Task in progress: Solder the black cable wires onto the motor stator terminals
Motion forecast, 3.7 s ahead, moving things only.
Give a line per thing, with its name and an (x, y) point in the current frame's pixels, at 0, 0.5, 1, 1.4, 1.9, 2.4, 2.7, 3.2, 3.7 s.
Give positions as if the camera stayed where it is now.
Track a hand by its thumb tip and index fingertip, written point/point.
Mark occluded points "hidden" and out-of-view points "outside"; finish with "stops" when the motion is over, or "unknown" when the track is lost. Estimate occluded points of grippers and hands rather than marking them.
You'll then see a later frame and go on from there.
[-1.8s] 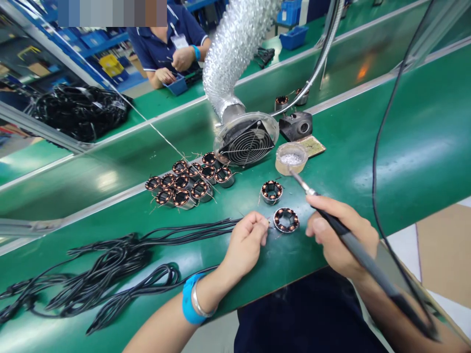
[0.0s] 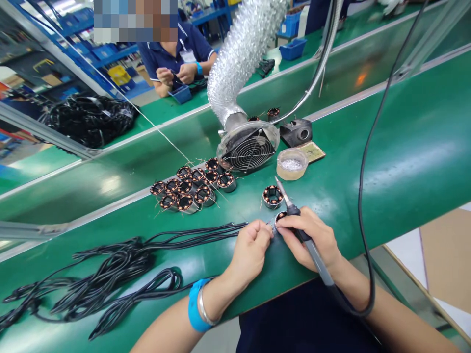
soldering iron: (308, 241) (315, 243) (306, 243) (350, 260) (376, 246) (368, 277) (380, 256) (339, 212) (309, 233)
thin solder wire: (169, 140) (171, 144) (170, 145) (174, 144) (175, 146) (177, 149) (176, 148) (176, 146) (179, 149)
right hand: (284, 228)/(278, 224) (289, 231)/(282, 223) (285, 226)/(278, 223) (308, 236)/(298, 217) (322, 234)/(313, 230) (321, 254)/(309, 246) (326, 235)/(321, 222) (312, 195)/(309, 181) (286, 226)/(279, 216)

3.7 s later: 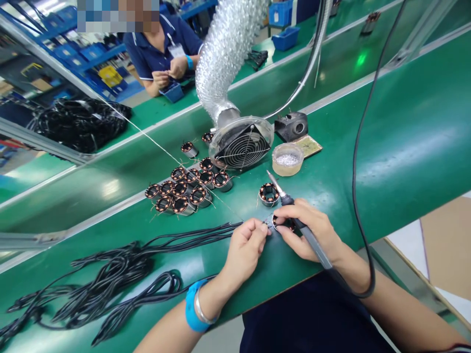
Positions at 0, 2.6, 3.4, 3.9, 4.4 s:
soldering iron: (306, 231) hidden (305, 225) (294, 203) (298, 224)
copper-wound motor stator: (283, 223) hidden (284, 236) (294, 264) (294, 264)
copper-wound motor stator: (269, 194) (269, 194) (269, 194) (269, 196) (274, 219)
bundled black power cable: (140, 300) (125, 313) stops
thin solder wire: (165, 151) outside (96, 83) (184, 139) (141, 134)
copper-wound motor stator: (189, 150) (152, 172) (136, 205) (124, 210) (124, 210)
copper-wound motor stator: (209, 138) (209, 138) (140, 198) (141, 204) (141, 204)
left hand: (269, 223)/(266, 236) (152, 163)/(147, 163) (137, 200)/(128, 205) (231, 200)/(237, 202) (258, 221)/(253, 230)

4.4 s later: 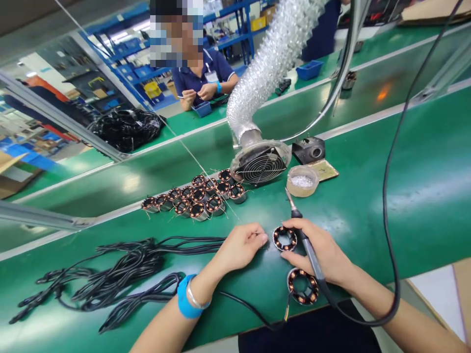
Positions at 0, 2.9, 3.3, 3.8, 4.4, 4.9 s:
soldering iron: (309, 247) hidden (315, 254) (323, 252) (300, 254) (289, 263)
copper-wound motor stator: (285, 238) hidden (288, 242) (286, 241) (284, 241) (274, 245)
bundled black power cable: hidden (99, 289) (126, 279) (127, 277) (109, 281) (109, 279)
thin solder wire: (188, 150) (171, 176) (167, 177) (184, 152) (162, 149) (184, 145)
left hand: (269, 237)/(263, 245) (162, 274)/(156, 279) (207, 270)/(213, 266) (276, 259)/(274, 261) (265, 233)/(268, 250) (256, 228)/(255, 242)

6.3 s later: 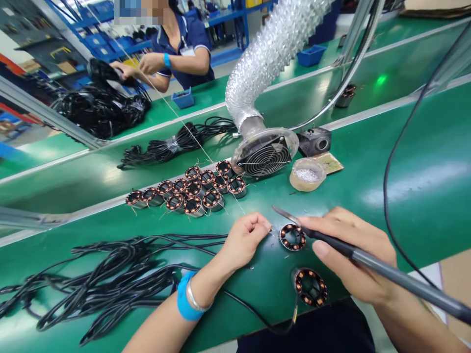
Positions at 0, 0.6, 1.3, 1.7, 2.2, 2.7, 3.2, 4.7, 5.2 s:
soldering iron: (364, 258) (369, 246) (366, 264) (367, 272) (369, 269) (324, 251) (316, 252) (379, 260) (385, 278)
bundled black power cable: (110, 275) (115, 273) (117, 270) (118, 269) (119, 269) (116, 271) (116, 272) (123, 273) (125, 273)
thin solder wire: (195, 139) (192, 141) (194, 144) (195, 146) (194, 146) (191, 149) (190, 148) (192, 144) (192, 144)
left hand: (273, 223)/(267, 233) (270, 224)/(267, 235) (273, 225)/(270, 236) (273, 225)/(270, 237) (273, 226)/(270, 237) (275, 226)/(269, 239) (277, 226)/(266, 239) (276, 229)/(270, 241) (277, 230)/(270, 242)
right hand: (317, 238)/(304, 219) (322, 235)/(315, 230) (318, 247)/(306, 239) (322, 254)/(306, 243) (325, 251)/(310, 241) (290, 228)/(278, 220) (286, 234)/(278, 225) (331, 247)/(323, 238) (334, 258)/(323, 249)

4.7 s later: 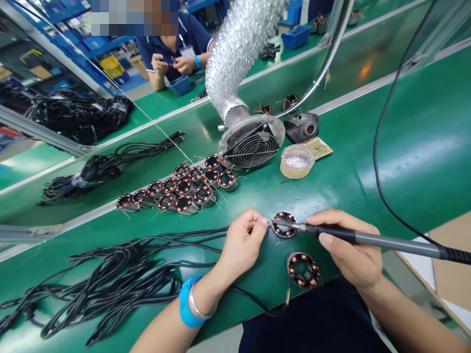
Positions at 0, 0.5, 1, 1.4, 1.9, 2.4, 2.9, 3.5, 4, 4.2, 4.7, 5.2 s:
soldering iron: (364, 238) (369, 254) (370, 252) (325, 245) (313, 250) (313, 247) (313, 244) (376, 249) (372, 255) (368, 267) (385, 257) (351, 219)
thin solder wire: (171, 140) (171, 140) (172, 142) (159, 147) (174, 137) (160, 141) stops
right hand: (319, 230)/(311, 223) (322, 241)/(310, 233) (324, 239)/(311, 230) (291, 224)/(282, 217) (286, 229)/(273, 230) (284, 232)/(277, 225) (282, 223)/(274, 220) (328, 239)/(314, 229) (321, 243)/(307, 236) (320, 249)/(306, 244) (333, 241)/(320, 231) (321, 197)/(315, 184)

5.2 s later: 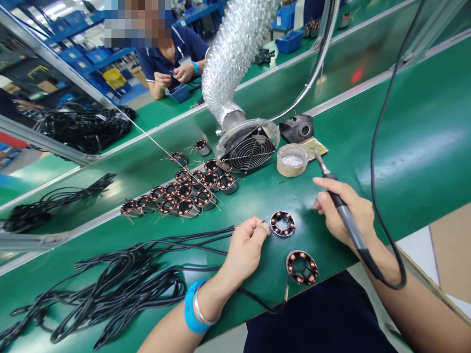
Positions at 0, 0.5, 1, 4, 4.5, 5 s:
soldering iron: (346, 216) (302, 241) (304, 239) hidden hidden (166, 134)
copper-wound motor stator: (302, 269) (302, 269) (302, 269) hidden hidden (168, 148)
copper-wound motor stator: (283, 225) (281, 225) (281, 227) hidden hidden (171, 138)
bundled black power cable: (138, 311) (138, 311) (138, 311) (143, 317) outside (49, 158)
bundled black power cable: (116, 282) (119, 280) (115, 278) (129, 318) outside (41, 155)
left hand: (271, 223)/(265, 238) (269, 229)/(262, 235) (271, 229)/(272, 232) outside/(94, 338) outside (27, 167)/(21, 162)
right hand: (316, 196)/(310, 184) (283, 225)/(271, 221) (277, 226)/(269, 219) unknown

